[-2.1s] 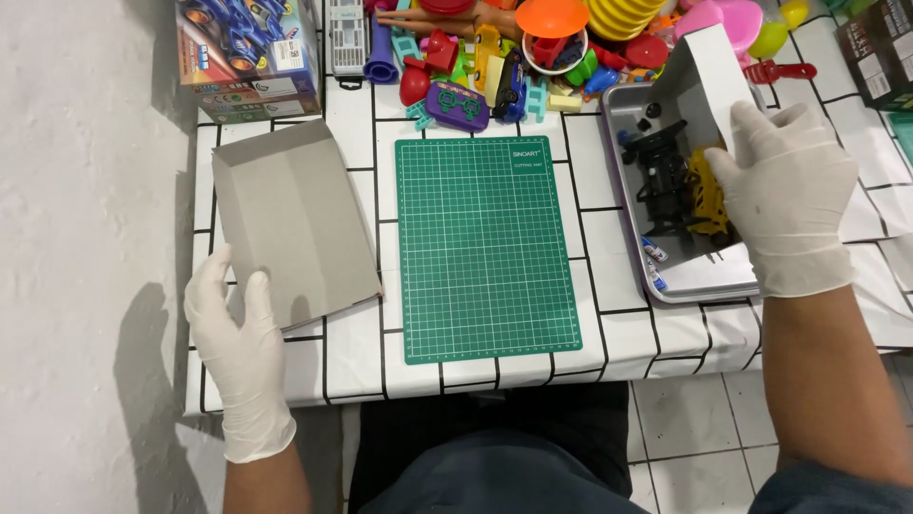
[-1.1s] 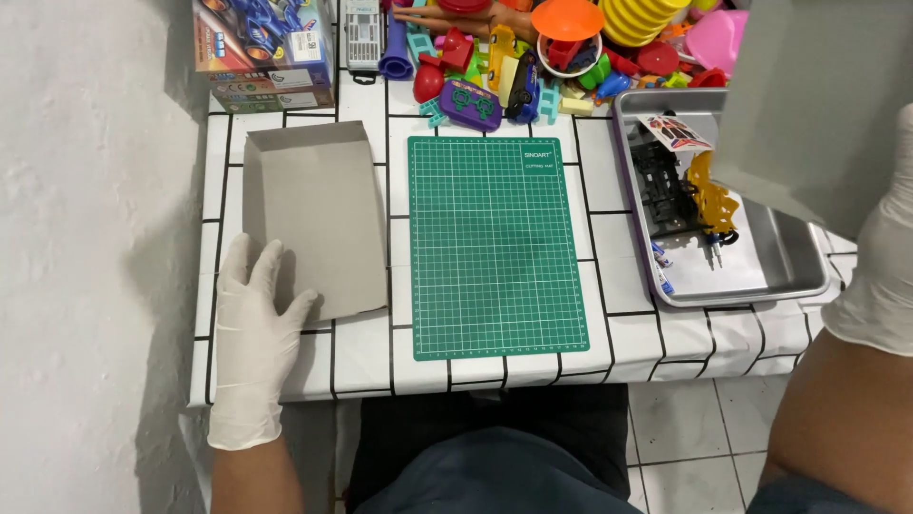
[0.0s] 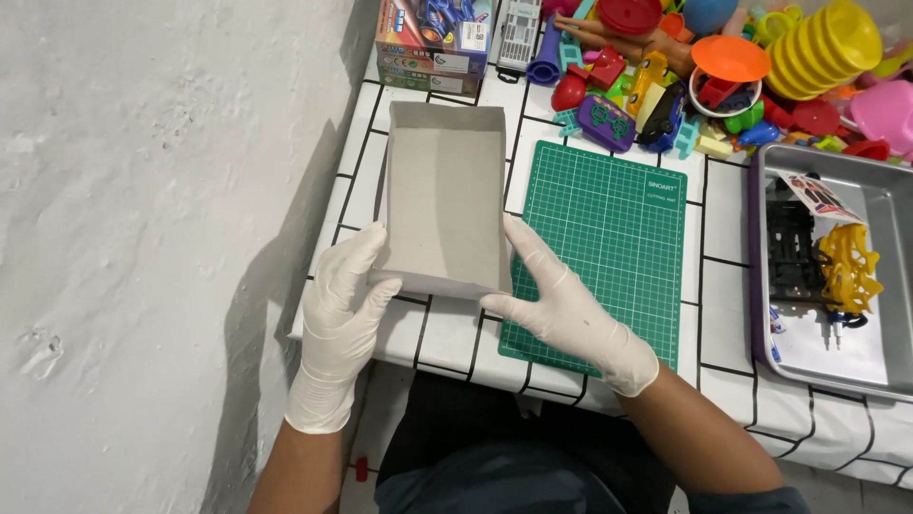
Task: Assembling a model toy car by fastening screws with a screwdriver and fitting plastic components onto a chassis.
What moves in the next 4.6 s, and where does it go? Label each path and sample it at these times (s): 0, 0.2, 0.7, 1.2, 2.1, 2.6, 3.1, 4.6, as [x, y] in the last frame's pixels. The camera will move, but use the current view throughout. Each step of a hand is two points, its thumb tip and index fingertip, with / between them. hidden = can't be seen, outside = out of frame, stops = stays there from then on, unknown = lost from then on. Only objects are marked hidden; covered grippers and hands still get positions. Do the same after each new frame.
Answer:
grey cardboard box base: [447, 197] [451, 197] [443, 182] [444, 180] [421, 201] stops
printed cardboard box lid: [382, 197] [382, 197] [441, 185] [442, 183] [417, 203] stops
black car chassis: [792, 253] [792, 253] [792, 253] [792, 253] [792, 253] [788, 231] [791, 254] [599, 249]
left hand: [399, 282]/[381, 236] [402, 275]/[385, 232] [384, 253]/[361, 211] [393, 249]/[370, 222] [411, 269]/[380, 208] [622, 244]/[622, 189] [604, 242]/[606, 207] [594, 254]/[594, 226]
right hand: [484, 306]/[504, 213] [484, 291]/[505, 210] [483, 275]/[497, 211] [478, 276]/[501, 208] [574, 259]/[574, 261] [791, 264]/[812, 241] [798, 265]/[811, 244] [638, 261]/[634, 244]

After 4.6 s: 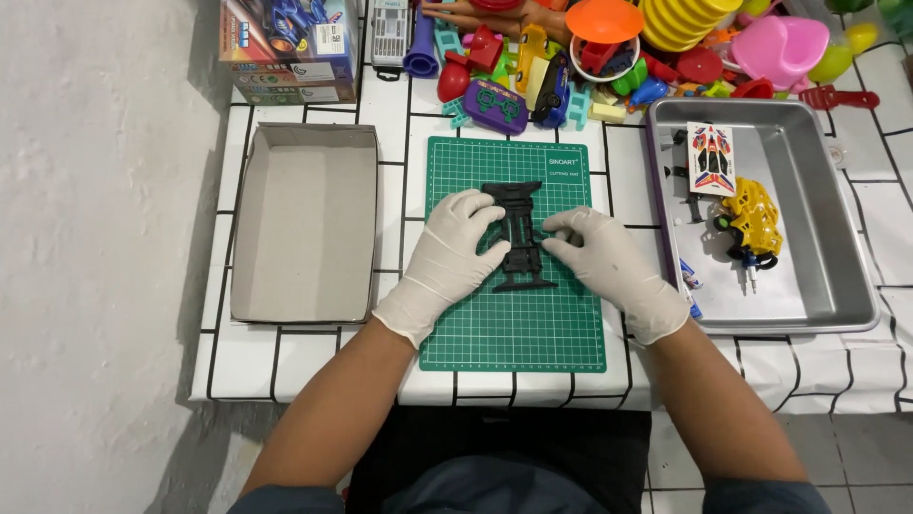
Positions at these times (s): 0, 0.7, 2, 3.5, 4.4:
black car chassis: [518, 236] [513, 238] [515, 241] [521, 262] [521, 262]
black wheel hub: hidden hidden hidden [756, 266] [602, 211]
left hand: [506, 244]/[501, 215] [493, 246]/[502, 223] [505, 211]/[505, 196] [720, 221]/[720, 215] [581, 210]/[583, 175]
right hand: [550, 243]/[544, 226] [542, 255]/[530, 237] [697, 177]/[694, 156] [755, 281]/[754, 257] [586, 221]/[600, 191]

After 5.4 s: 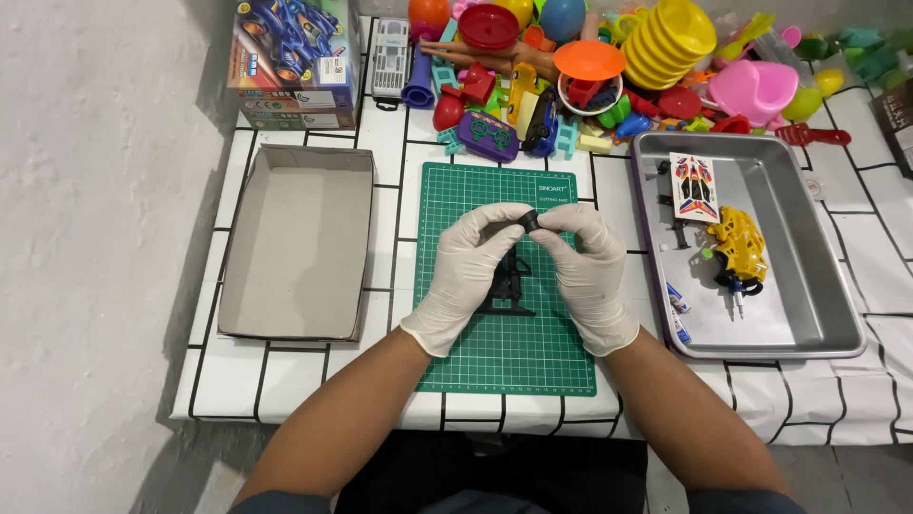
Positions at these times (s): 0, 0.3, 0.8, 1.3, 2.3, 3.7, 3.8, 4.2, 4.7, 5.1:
black rubber tire: [529, 221] [532, 227] [537, 231] [536, 231] [547, 214] [543, 202] stops
black rubber tire: [753, 287] [753, 287] [753, 287] [753, 287] [753, 287] [753, 287] [753, 287] [755, 287] [757, 268] [555, 205]
black wheel hub: hidden hidden hidden hidden hidden hidden hidden hidden [694, 240] [529, 200]
left hand: [525, 226]/[525, 206] [528, 230]/[529, 209] [530, 238]/[532, 213] [528, 237]/[532, 216] [520, 220]/[524, 205] [646, 269]/[642, 270] [685, 280]/[688, 273] [728, 273]/[721, 262] [699, 255]/[711, 227] [533, 206]/[528, 174]
right hand: [530, 231]/[543, 219] [533, 234]/[544, 220] [533, 243]/[544, 219] [534, 239]/[543, 224] [540, 222]/[546, 199] [747, 241]/[741, 238] [791, 270]/[778, 263] [742, 289]/[757, 283] [747, 276]/[752, 251] [548, 218]/[559, 184]

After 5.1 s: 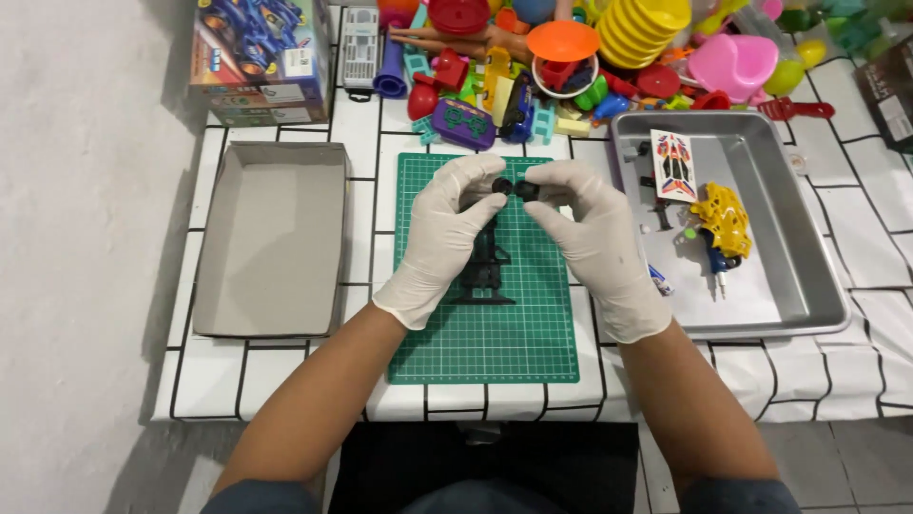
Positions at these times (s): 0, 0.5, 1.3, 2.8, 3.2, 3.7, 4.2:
black rubber tire: [526, 190] [494, 194] [504, 196] [526, 189] [546, 182] [541, 187] [539, 186]
left hand: [506, 192]/[500, 160] [484, 193]/[493, 173] [501, 203]/[495, 182] [510, 196]/[516, 177] [475, 178]/[477, 156] [473, 181]/[480, 160] [603, 221]/[604, 215]
right hand: [522, 203]/[531, 168] [494, 205]/[502, 182] [510, 205]/[517, 175] [530, 194]/[534, 184] [546, 192]/[549, 178] [544, 197]/[547, 182] [764, 251]/[749, 242]

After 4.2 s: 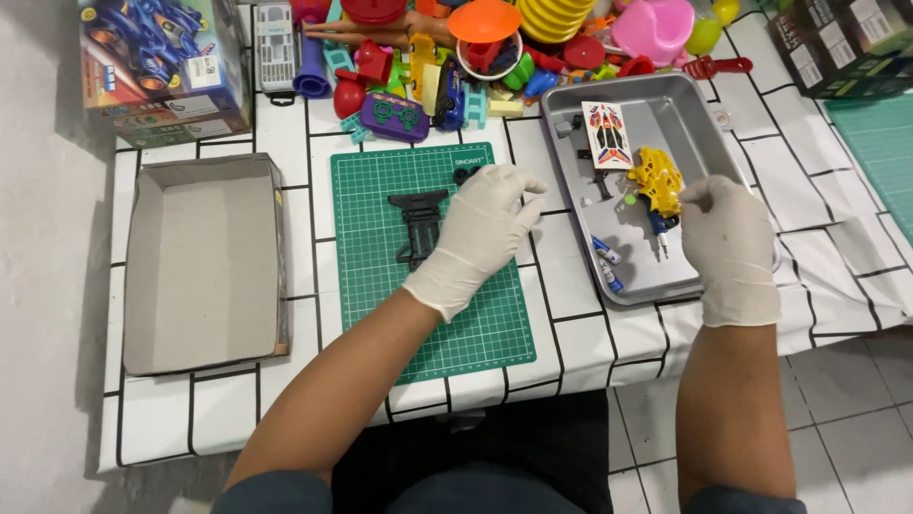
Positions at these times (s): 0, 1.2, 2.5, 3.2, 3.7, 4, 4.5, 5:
black rubber tire: hidden [668, 228] [421, 180] [423, 179] [430, 180] [434, 185] [436, 185] [504, 131]
left hand: [538, 201]/[541, 195] [583, 114]/[588, 116] [413, 178]/[410, 172] [425, 185]/[415, 159] [426, 186]/[422, 166] [425, 187]/[426, 170] [431, 186]/[426, 175] [384, 175]/[365, 137]
right hand: [696, 210]/[682, 203] [669, 235]/[668, 212] [416, 192]/[421, 164] [421, 194]/[431, 157] [430, 190]/[430, 170] [436, 191]/[436, 180] [437, 194]/[430, 173] [496, 139]/[502, 121]

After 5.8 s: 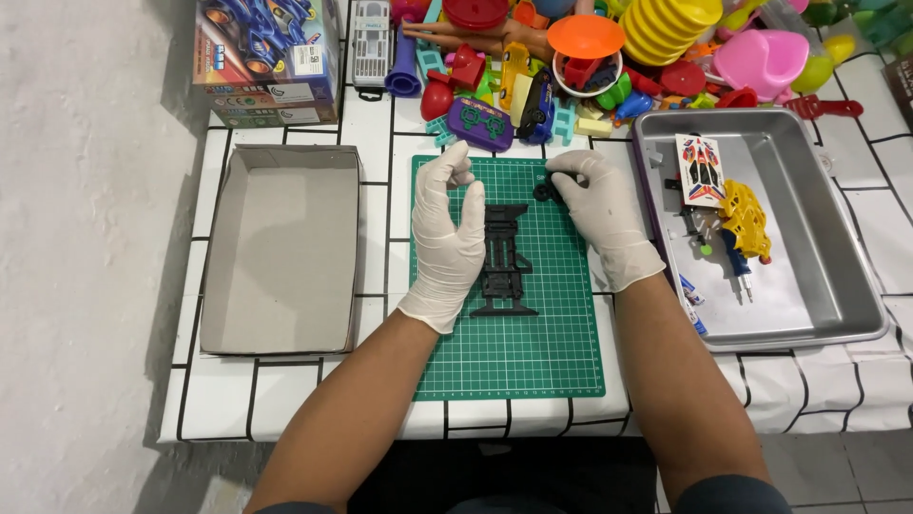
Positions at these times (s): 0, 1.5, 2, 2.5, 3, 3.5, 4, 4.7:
yellow car body shell: [745, 218] [786, 213] [772, 256] [758, 257] [774, 253] [777, 256] [779, 263] [779, 263]
sticker sheet: [699, 170] [699, 170] [694, 165] [721, 201] [700, 213] stops
black rubber tire: hidden hidden hidden [742, 222] [765, 213] [763, 216] [768, 205] [534, 196]
black wheel hub: hidden hidden hidden [700, 140] [701, 129] [702, 116] [704, 102] [515, 191]
left hand: [472, 183]/[463, 146] [676, 226]/[687, 188] [686, 195]/[697, 177] [710, 191]/[700, 199] [767, 129]/[730, 195] [685, 145]/[689, 149] [700, 116]/[709, 97] [515, 194]/[512, 172]
right hand: [557, 177]/[545, 161] [774, 229]/[782, 210] [756, 248]/[757, 221] [735, 235]/[738, 214] [761, 226]/[764, 203] [759, 225]/[762, 201] [762, 215]/[770, 190] [531, 203]/[534, 176]

